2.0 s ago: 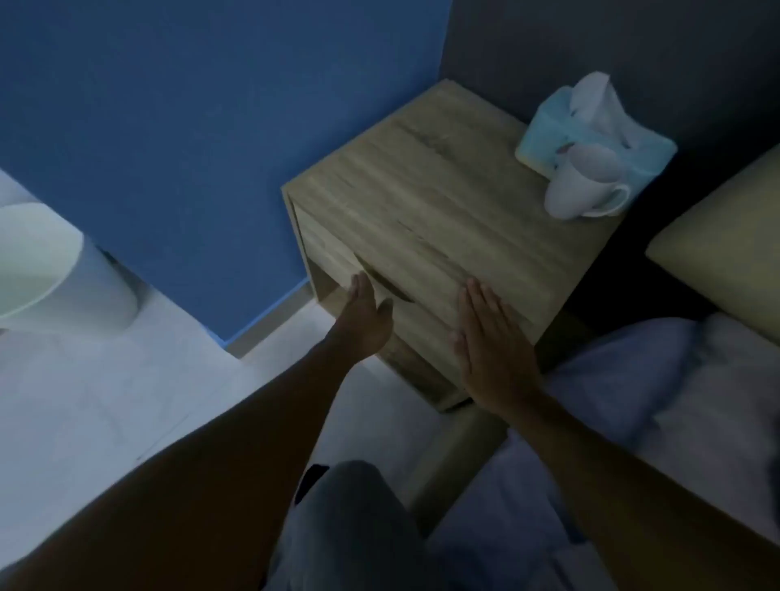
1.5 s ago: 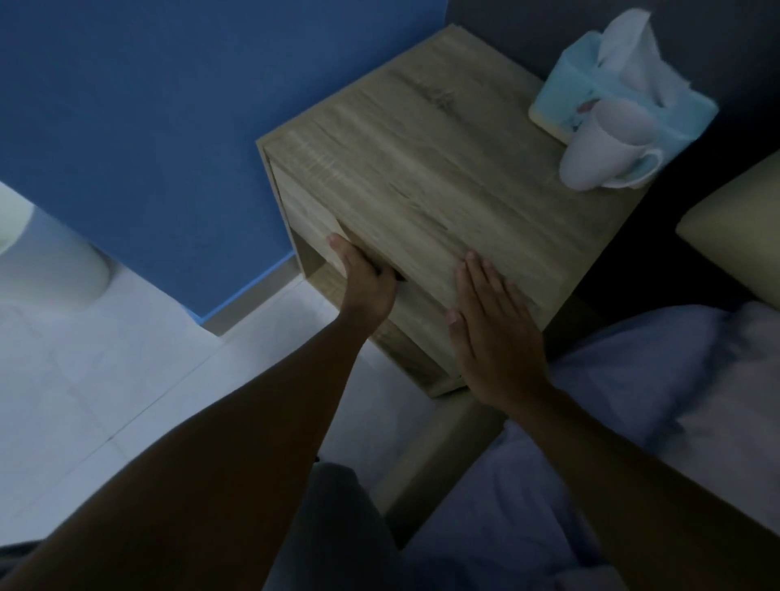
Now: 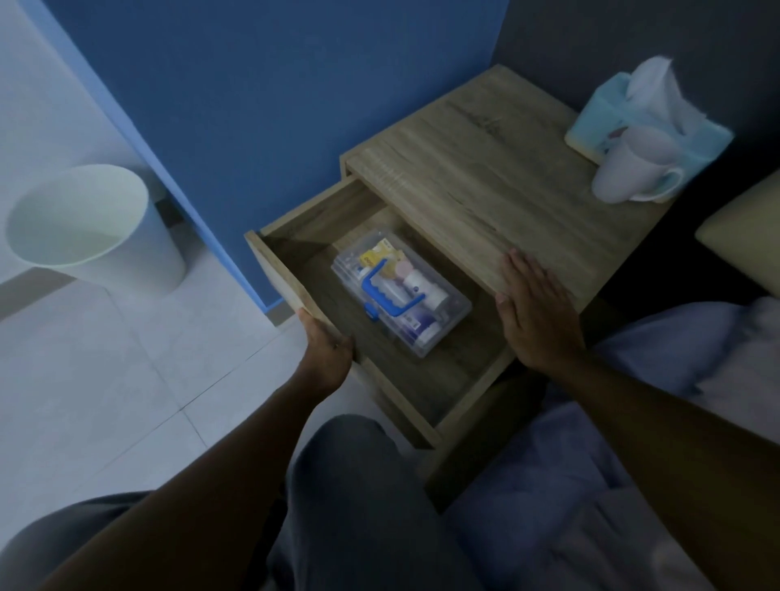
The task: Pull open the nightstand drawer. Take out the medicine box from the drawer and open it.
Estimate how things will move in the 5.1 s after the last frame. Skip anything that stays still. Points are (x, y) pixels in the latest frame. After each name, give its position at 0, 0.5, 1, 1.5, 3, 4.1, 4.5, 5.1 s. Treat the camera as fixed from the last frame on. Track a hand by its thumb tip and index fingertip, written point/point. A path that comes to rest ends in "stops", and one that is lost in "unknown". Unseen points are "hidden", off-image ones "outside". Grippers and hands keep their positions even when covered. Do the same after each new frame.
wooden nightstand drawer: (380, 314) (396, 305) stops
clear medicine box with blue handle: (401, 294) (401, 294) (400, 292) (393, 290) (427, 136) (421, 129) (428, 140) (425, 143)
left hand: (355, 331)/(305, 297) (360, 289)/(328, 233) (367, 257)/(356, 248) (347, 249)/(340, 246) (362, 122)/(347, 121) (387, 177)/(377, 142) (385, 182)/(382, 116) (379, 181)/(382, 118)
right hand: (504, 294)/(509, 259) (451, 317)/(446, 289) (441, 294)/(459, 288) (442, 301)/(459, 294) (469, 124)/(496, 109) (437, 171)/(472, 106) (542, 59)/(548, 31) (527, 128)/(574, 76)

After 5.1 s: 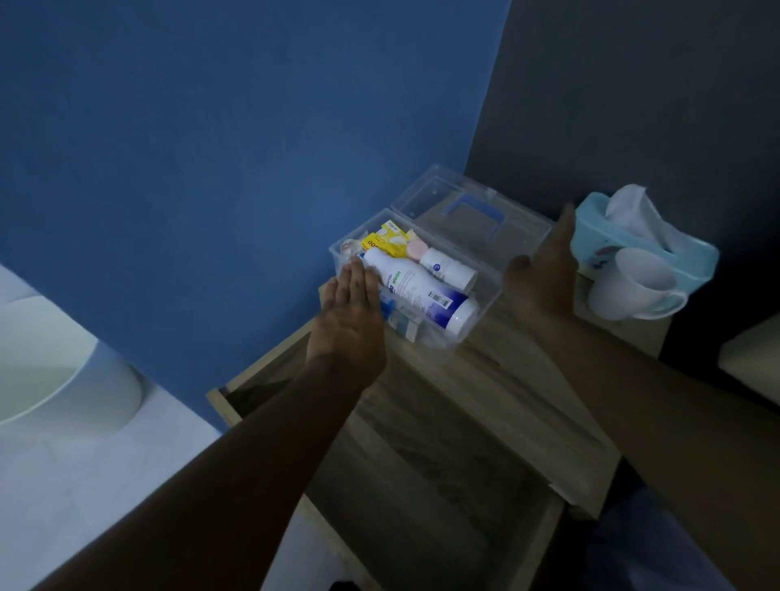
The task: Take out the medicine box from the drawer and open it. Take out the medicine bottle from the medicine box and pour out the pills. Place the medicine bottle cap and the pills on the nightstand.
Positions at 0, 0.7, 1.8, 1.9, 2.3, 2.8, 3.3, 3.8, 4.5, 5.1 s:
small clear pill jar: hidden hidden (583, 319) (586, 324) (573, 340) (563, 354) (551, 357) (539, 357) stops
round pink cap: (417, 249) (411, 245) (631, 316) (622, 315) (612, 337) (659, 291) (595, 390) (587, 384) (580, 387) (580, 387)
left hand: (367, 325)/(367, 259) (371, 320)/(367, 258) (558, 299)/(598, 313) (567, 309)/(615, 324) (565, 332)/(586, 332) (547, 354)/(560, 335) (571, 369)/(546, 344) (548, 358)/(536, 334) (538, 408)/(500, 357) (536, 403)/(507, 352)
right hand: (522, 261)/(563, 212) (409, 252)/(411, 231) (619, 318)/(586, 265) (632, 342)/(598, 238) (616, 373)/(580, 275) (650, 316)/(636, 251) (588, 399)/(601, 403) (580, 406)/(589, 368) (584, 394)/(601, 358) (624, 287)/(671, 256)

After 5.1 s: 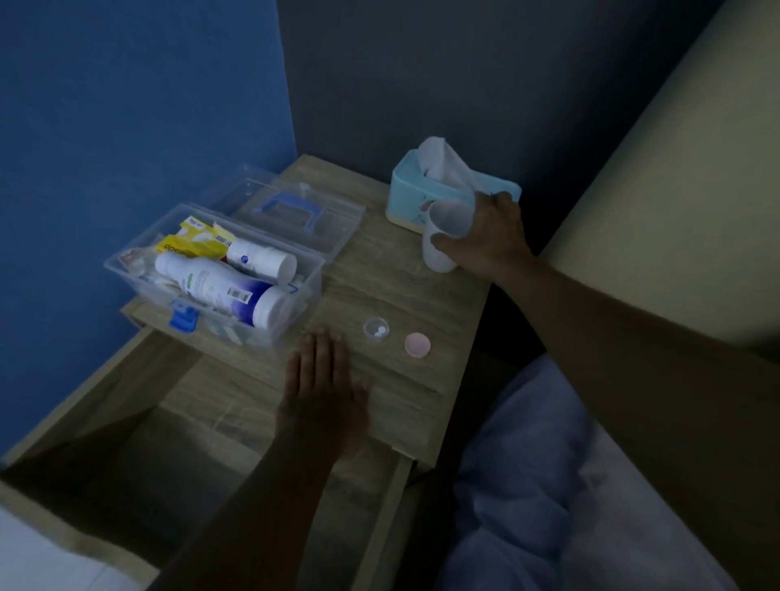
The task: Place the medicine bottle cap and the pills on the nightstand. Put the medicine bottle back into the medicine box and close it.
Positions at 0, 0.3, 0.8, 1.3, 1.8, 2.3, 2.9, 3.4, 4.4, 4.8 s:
white mug: (447, 235) (447, 235) (408, 269) (407, 280) stops
left hand: (367, 374)/(337, 329) (368, 374)/(336, 330) (367, 374)/(337, 330) (369, 376)/(337, 331) (306, 398)/(303, 366) (190, 376)/(129, 296) (192, 385)/(157, 298) (201, 383)/(156, 313) (167, 305)/(158, 295) (217, 357)/(161, 295)
right hand: (433, 240)/(472, 201) (424, 238)/(465, 209) (390, 284)/(419, 244) (387, 299)/(415, 255) (371, 272)/(385, 227) (293, 255)/(297, 276) (332, 143)/(331, 167) (220, 315)/(234, 266) (229, 316)/(221, 280) (231, 317)/(221, 282)

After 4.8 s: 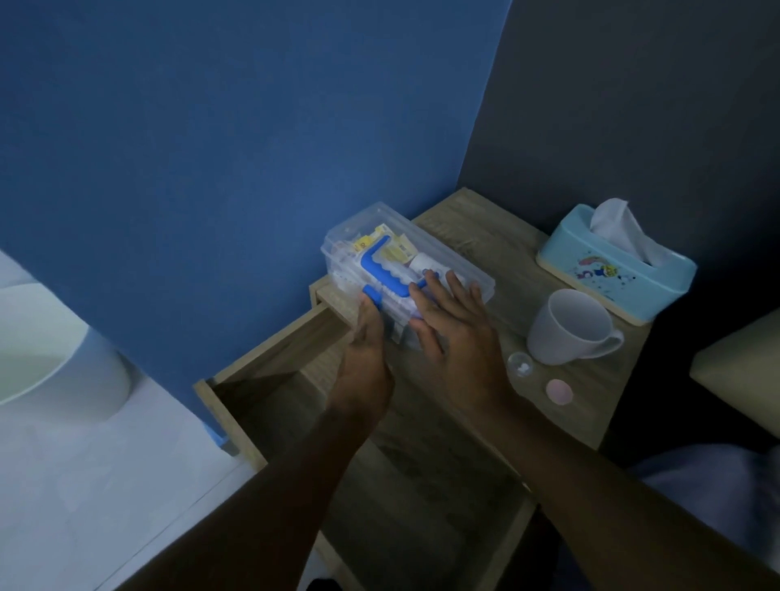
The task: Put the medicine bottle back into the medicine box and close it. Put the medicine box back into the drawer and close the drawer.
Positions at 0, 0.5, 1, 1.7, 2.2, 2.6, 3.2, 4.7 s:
wooden nightstand drawer: (380, 451) (380, 451) (380, 451) (380, 451) (380, 451) (380, 451) (356, 486) (412, 403)
clear medicine box with blue handle: (402, 274) (399, 277) (408, 278) (381, 408) (377, 456) (370, 452) (364, 470) hidden
left hand: (393, 348)/(370, 285) (344, 310)/(337, 294) (353, 241)/(336, 246) (308, 343)/(289, 359) (322, 405)/(316, 406) (320, 421)/(307, 410) (275, 465)/(249, 401) (414, 384)/(364, 353)
right hand: (420, 318)/(417, 287) (437, 293)/(443, 269) (470, 281)/(471, 285) (465, 427)/(491, 409) (435, 487)/(459, 467) (425, 488)/(446, 464) (463, 486)/(461, 434) (513, 453)/(511, 411)

